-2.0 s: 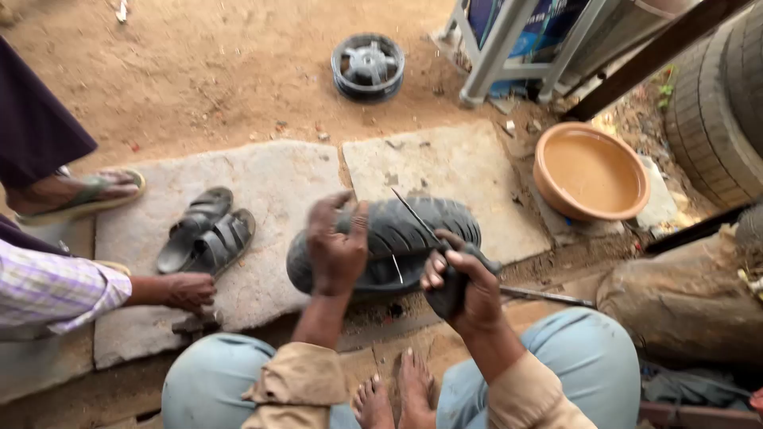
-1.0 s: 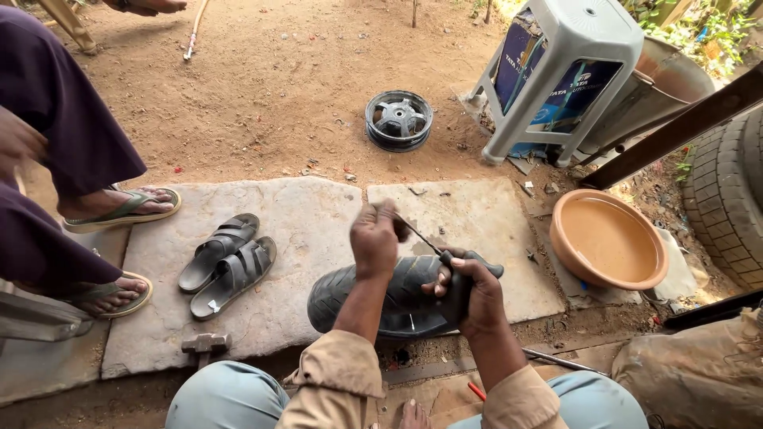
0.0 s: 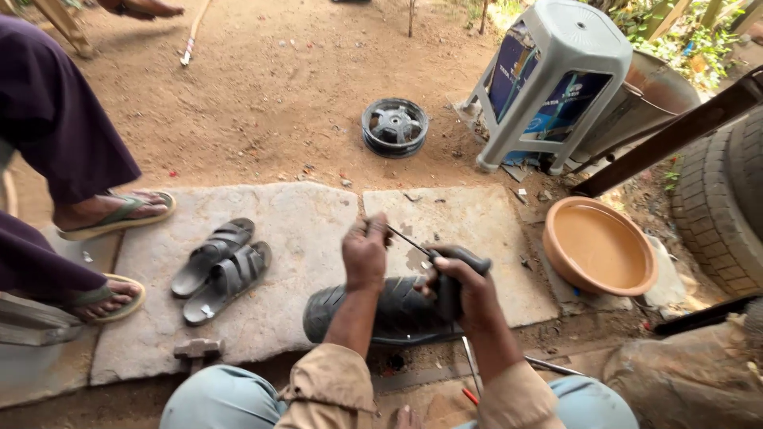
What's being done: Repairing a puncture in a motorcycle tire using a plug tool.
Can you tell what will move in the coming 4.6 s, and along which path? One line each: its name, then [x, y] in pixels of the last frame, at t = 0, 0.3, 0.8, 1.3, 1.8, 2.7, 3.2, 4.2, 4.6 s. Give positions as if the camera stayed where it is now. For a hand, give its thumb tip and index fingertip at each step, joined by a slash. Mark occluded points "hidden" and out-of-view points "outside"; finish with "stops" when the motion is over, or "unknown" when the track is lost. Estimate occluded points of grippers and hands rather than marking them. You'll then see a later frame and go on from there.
black-handled tire plug tool: [441, 263] [434, 266] [453, 266] [453, 263] [450, 263] [445, 268] [407, 269] [360, 289] [356, 288]
left hand: [382, 213]/[388, 226] [367, 207]/[372, 225] [274, 201]/[280, 213] [408, 223]/[403, 199] [396, 205]/[402, 205] [403, 207]/[402, 212] [278, 180]/[281, 196] [298, 185]/[306, 190] [335, 208]/[328, 215]
right hand: [445, 259]/[430, 247] [435, 264]/[418, 249] [463, 262]/[439, 248] [472, 257]/[443, 248] [469, 253]/[445, 254] [457, 260]/[435, 254] [404, 284]/[399, 248] [352, 298]/[361, 261] [353, 295]/[362, 258]

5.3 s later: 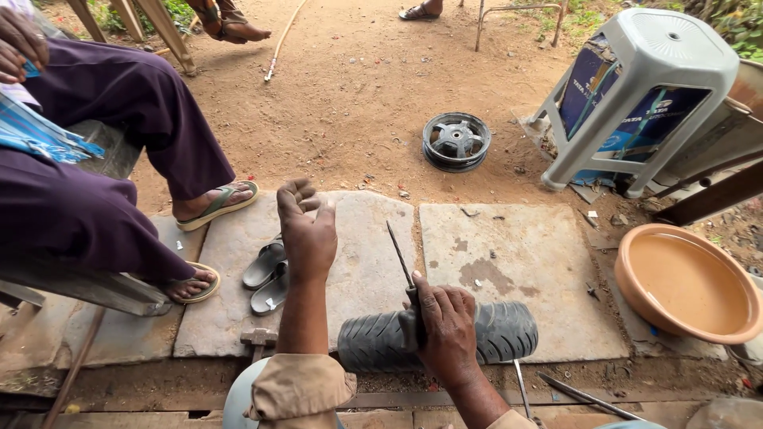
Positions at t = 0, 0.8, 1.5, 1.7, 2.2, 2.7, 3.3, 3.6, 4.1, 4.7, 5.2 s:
black motorcycle tire: [438, 335] [438, 335] [438, 335] [438, 335] [438, 335] [438, 335] [444, 316] [461, 311] [471, 267] [480, 260] [472, 257]
black-handled tire plug tool: [412, 298] [414, 295] [435, 294] [438, 293] [450, 286] [457, 286] [481, 372] [442, 380] hidden hidden [422, 299]
left hand: [323, 191]/[318, 196] [396, 216]/[392, 230] [309, 182]/[314, 207] [340, 223]/[338, 232] [332, 248]/[340, 247] [323, 242]/[332, 241] [399, 279]/[384, 285] [400, 286]/[383, 297] [427, 271]/[410, 279] [428, 266]/[413, 272] [424, 264]/[408, 272]
right hand: [408, 303]/[418, 269] [407, 304]/[420, 269] [432, 301]/[444, 265] [433, 298]/[447, 265] [446, 294]/[459, 262] [446, 295]/[463, 262] [471, 392]/[454, 358] [441, 396]/[448, 385] [431, 357]/[436, 346] [436, 374]/[442, 365] [434, 378]/[441, 370]

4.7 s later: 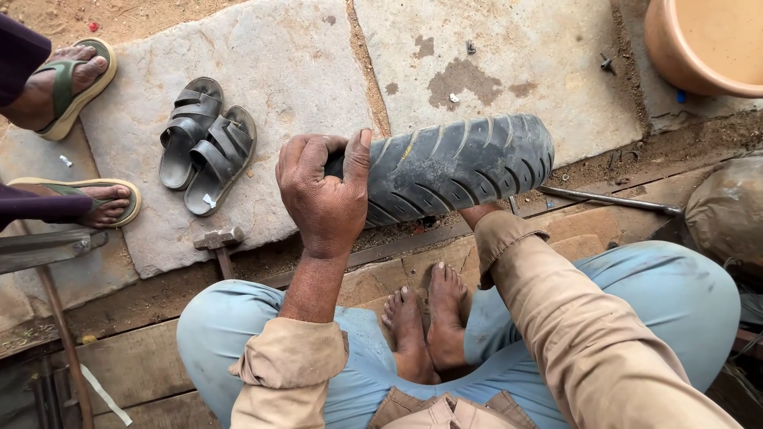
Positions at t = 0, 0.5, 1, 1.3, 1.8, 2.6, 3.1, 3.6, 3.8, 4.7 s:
black motorcycle tire: [429, 169] [423, 167] [414, 166] [407, 165] [400, 166] [411, 178] [437, 179] [448, 194] [433, 186] [458, 188]
black-handled tire plug tool: hidden [396, 132] [364, 137] [361, 134] [359, 134] [392, 138] hidden hidden hidden hidden
left hand: [368, 136]/[349, 151] [361, 135]/[343, 152] [372, 143]/[346, 151] [373, 142]/[345, 148] [378, 149]/[346, 155] [375, 162]/[345, 166] [409, 140]/[381, 141] [318, 183]/[295, 161] [310, 219]/[290, 202] [382, 193]/[340, 197]
right hand: [426, 211]/[431, 198] [424, 218]/[430, 206] [368, 179]/[378, 168] [357, 168]/[370, 158] [355, 162]/[369, 154] [385, 165]/[404, 158] [439, 178]/[447, 157] [480, 162]/[489, 143] [440, 162]/[447, 145] [453, 205]/[458, 204]

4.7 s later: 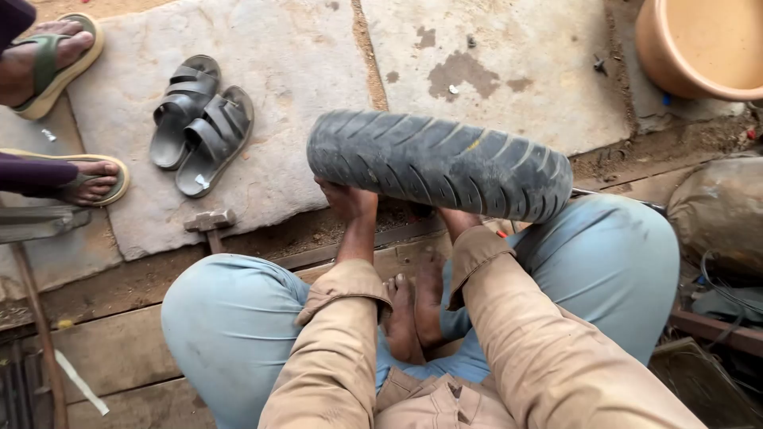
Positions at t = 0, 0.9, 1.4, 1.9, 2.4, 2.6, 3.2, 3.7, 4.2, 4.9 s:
black-handled tire plug tool: hidden [402, 222] [401, 223] [397, 162] [393, 107] [384, 105] [399, 110] hidden hidden hidden
left hand: [365, 168]/[324, 170] [360, 167]/[334, 167] [359, 166]/[338, 166] [363, 162]/[341, 160] [367, 162]/[345, 160] [364, 162]/[345, 158] [358, 162]/[337, 157] [349, 161]/[338, 159] [356, 160]/[336, 164] [380, 173]/[351, 162]
right hand: [436, 184]/[441, 184] [417, 198]/[405, 205] [413, 201]/[404, 204] [415, 187]/[412, 195] [412, 194]/[412, 197] [440, 208]/[440, 208] [465, 235]/[466, 225] [401, 197]/[404, 181] [419, 186]/[422, 171] [409, 177]/[414, 168]

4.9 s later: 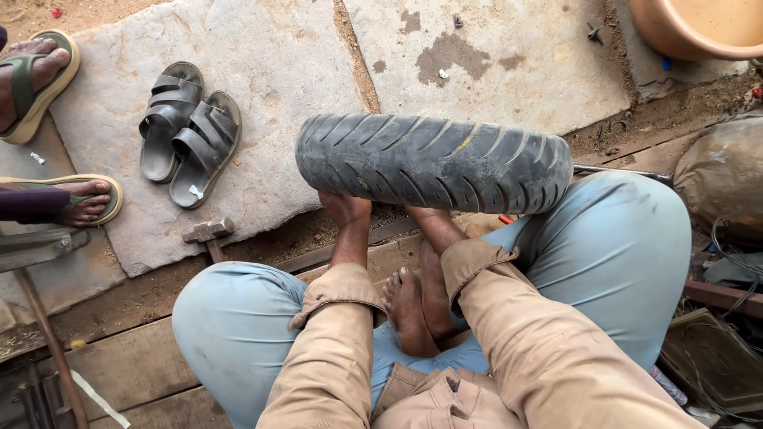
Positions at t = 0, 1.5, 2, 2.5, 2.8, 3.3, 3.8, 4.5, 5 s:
black motorcycle tire: [433, 163] [431, 157] [430, 157] [432, 157] [431, 160] [431, 160] [432, 154] [431, 140] [446, 125]
black-handled tire plug tool: hidden hidden hidden hidden hidden [385, 205] [382, 203] [403, 194] [409, 206]
left hand: [363, 173]/[332, 164] [344, 163]/[324, 166] [336, 161]/[320, 167] [339, 161]/[322, 165] [338, 161]/[324, 165] [339, 163]/[333, 162] [341, 157]/[328, 164] [351, 157]/[315, 155] [323, 153]/[321, 139]
right hand: [394, 175]/[398, 163] [398, 181]/[407, 178] [395, 186]/[407, 180] [394, 184]/[404, 177] [381, 191]/[388, 178] [379, 192]/[389, 185] [378, 197]/[389, 190] [389, 203]/[402, 191] [399, 208]/[398, 216]

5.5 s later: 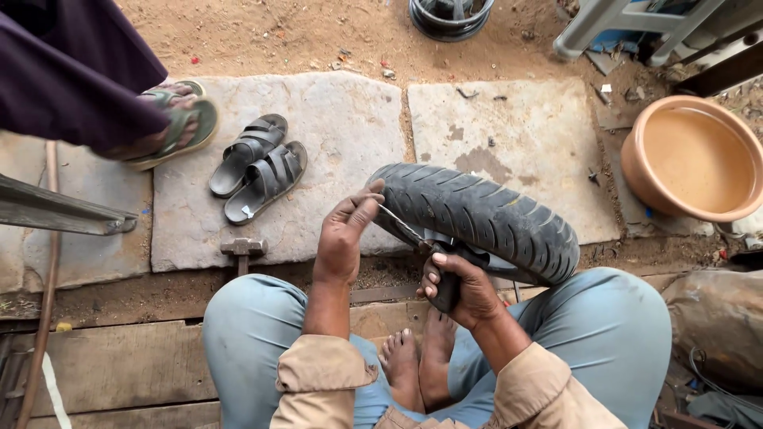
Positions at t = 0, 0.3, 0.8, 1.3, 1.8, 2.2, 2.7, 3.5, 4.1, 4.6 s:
left hand: [371, 205]/[379, 197] [378, 211]/[379, 205] [322, 194]/[331, 196] [307, 194]/[324, 204] [317, 203]/[324, 206] [317, 205]/[322, 210] [377, 208]/[351, 179] [419, 226]/[384, 179] [425, 222]/[385, 176] [425, 222]/[385, 177]
right hand: [439, 255]/[428, 260] [438, 257]/[419, 249] [442, 260]/[442, 273] [446, 257]/[436, 260] [442, 258]/[442, 271] [441, 256]/[442, 273] [418, 275]/[424, 277] [420, 241]/[424, 235] [408, 245]/[418, 239] [406, 255]/[418, 249]

